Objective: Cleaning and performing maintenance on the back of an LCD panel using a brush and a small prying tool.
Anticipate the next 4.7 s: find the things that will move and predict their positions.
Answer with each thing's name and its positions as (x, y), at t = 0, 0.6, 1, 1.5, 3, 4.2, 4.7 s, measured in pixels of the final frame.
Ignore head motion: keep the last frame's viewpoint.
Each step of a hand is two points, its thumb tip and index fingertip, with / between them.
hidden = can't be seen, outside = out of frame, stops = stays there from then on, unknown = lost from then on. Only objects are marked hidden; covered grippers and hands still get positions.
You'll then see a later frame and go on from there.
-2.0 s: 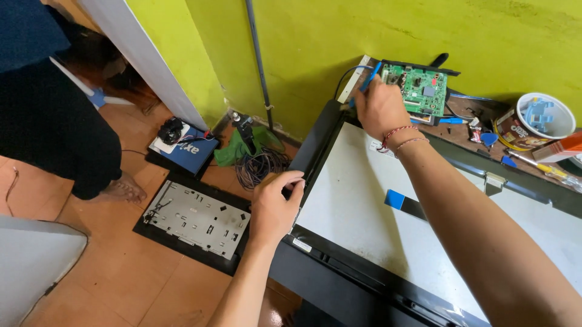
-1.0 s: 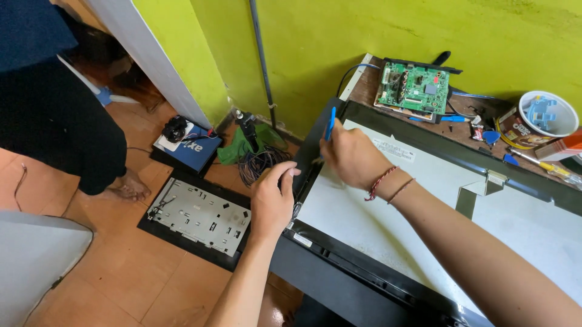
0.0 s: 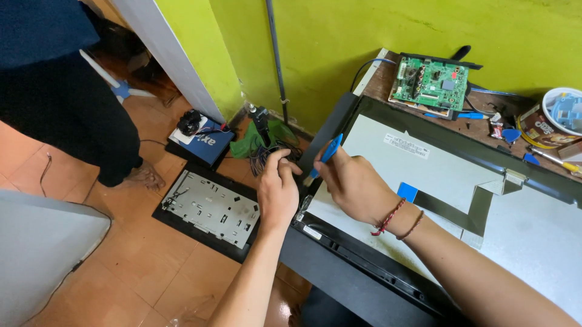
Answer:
blue-handled brush: (324, 159) (316, 180) (335, 154) (331, 155) (318, 181) (313, 216) (314, 218)
left hand: (284, 163)/(293, 154) (270, 167)/(281, 157) (275, 164)/(287, 162) (276, 165)/(287, 164) (267, 166)/(287, 165) stops
right hand: (319, 166)/(320, 167) (313, 185)/(312, 187) (327, 157)/(328, 156) (325, 160)/(326, 162) (313, 182)/(309, 189) (301, 218)/(305, 223) (309, 229)/(323, 238)

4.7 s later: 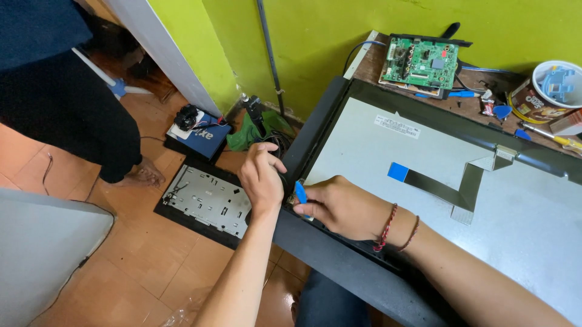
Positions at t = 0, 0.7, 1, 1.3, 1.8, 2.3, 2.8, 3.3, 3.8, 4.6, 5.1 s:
blue-handled brush: (301, 195) (317, 199) (329, 197) (324, 208) (332, 203) (334, 212) (351, 213) (354, 211) (345, 225) (354, 218) (435, 186)
left hand: (259, 147)/(276, 151) (262, 148)/(279, 151) (265, 147)/(280, 151) (264, 148)/(280, 151) (265, 148)/(279, 152) (263, 148)/(280, 152) (265, 149)/(280, 151) (266, 149)/(281, 153) (266, 148)/(281, 152) (265, 148)/(281, 153) (276, 154)/(281, 151)
right hand: (296, 206)/(310, 215) (310, 208)/(323, 217) (319, 206)/(332, 218) (320, 217)/(332, 225) (328, 209)/(335, 217) (326, 219)/(334, 224) (344, 219)/(339, 223) (348, 215)/(342, 223) (333, 231)/(330, 236) (342, 219)/(341, 227) (423, 185)/(406, 186)

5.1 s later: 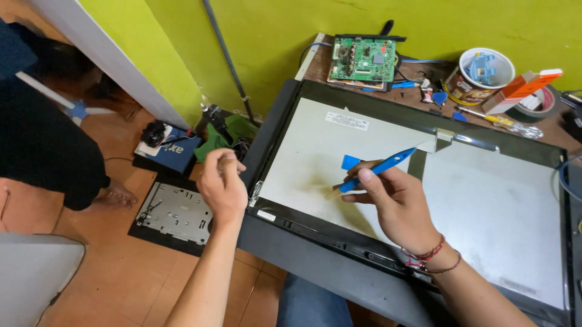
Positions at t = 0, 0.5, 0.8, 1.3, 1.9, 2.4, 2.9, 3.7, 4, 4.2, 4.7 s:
blue-handled brush: (373, 172) (540, 268) (538, 272) (550, 278) (374, 233) (349, 215) (340, 225) (368, 239) (395, 237) (384, 238) (420, 250)
left hand: (230, 159)/(235, 155) (305, 205)/(303, 190) (333, 244)/(338, 220) (332, 241)/(339, 218) (308, 221)/(307, 192) (299, 208)/(291, 178) stops
right hand: (361, 172)/(349, 175) (535, 257)/(520, 250) (526, 263)/(526, 254) (534, 267)/(536, 260) (363, 239)/(349, 232) (340, 223)/(348, 231) (340, 237)/(354, 246) (367, 255)/(386, 260) (385, 249)/(380, 248) (383, 253)/(400, 259) (413, 262)/(421, 268)

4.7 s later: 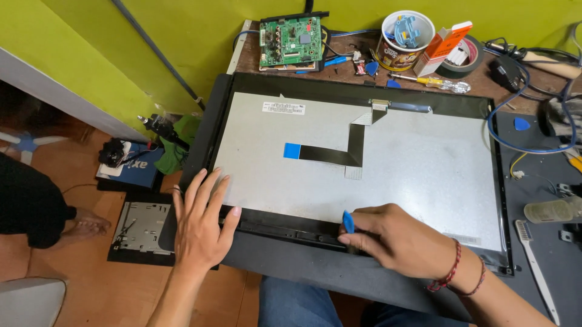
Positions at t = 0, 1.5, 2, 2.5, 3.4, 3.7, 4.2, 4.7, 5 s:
blue-handled brush: (349, 227) (403, 220) (410, 243) (409, 235) (397, 253) (404, 242) (405, 237) (426, 240) (446, 249)
left hand: (237, 207)/(229, 180) (238, 209)/(231, 182) (240, 209)/(234, 182) (240, 210)/(234, 183) (240, 210)/(234, 182) (240, 210)/(234, 182) (240, 210)/(234, 182) (236, 209)/(226, 185) (249, 196)/(234, 177)
right hand: (343, 240)/(353, 244) (395, 232)/(387, 232) (402, 252)/(391, 250) (401, 251)/(415, 258) (394, 261)/(395, 262) (394, 250)/(381, 247) (396, 247)/(392, 250) (417, 253)/(414, 258) (437, 256)/(419, 252)

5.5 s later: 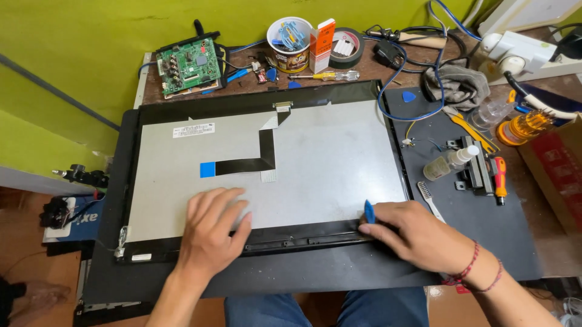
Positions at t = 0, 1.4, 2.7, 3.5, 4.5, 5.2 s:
blue-handled brush: (369, 214) (437, 203) (430, 223) (468, 199) (353, 217) (345, 195)
black ribbon cable with blue tip: (259, 164) (259, 164) (259, 164) (259, 164) (259, 164) (262, 150)
left hand: (250, 214)/(246, 207) (299, 223)/(292, 208) (299, 224)/(292, 207) (277, 219)/(263, 237) (269, 181)/(246, 157) (246, 161)/(247, 146)
right hand: (363, 230)/(372, 237) (425, 206)/(417, 213) (420, 229)/(419, 230) (457, 194)/(441, 200) (347, 213)/(346, 209) (342, 195)/(330, 192)

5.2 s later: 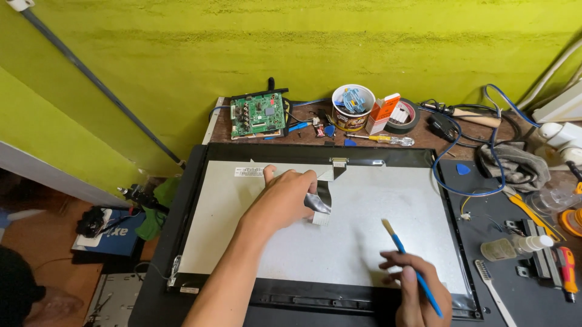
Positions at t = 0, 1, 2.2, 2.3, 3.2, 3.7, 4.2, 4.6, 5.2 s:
blue-handled brush: (411, 266) (359, 187) (362, 188) (361, 190) (377, 148) (368, 156) (349, 168) (360, 162) (344, 169)
black ribbon cable with blue tip: (318, 203) (315, 211) (320, 191) (320, 190) (308, 180) (312, 182) (313, 185) stops
left hand: (305, 212)/(309, 198) (322, 218)/(309, 224) (323, 211)/(318, 200) (330, 204)/(306, 216) (323, 190)/(331, 186) (325, 192)/(334, 191) (327, 199)/(331, 206) (327, 199)/(334, 198) (327, 200)/(308, 155)
right hand: (410, 266)/(392, 259) (340, 195)/(350, 195) (336, 204)/(352, 194) (336, 206)/(351, 196) (368, 153)/(361, 151) (343, 166)/(345, 163) (332, 181)/(332, 177) (335, 167)/(337, 164) (326, 175)/(325, 172)

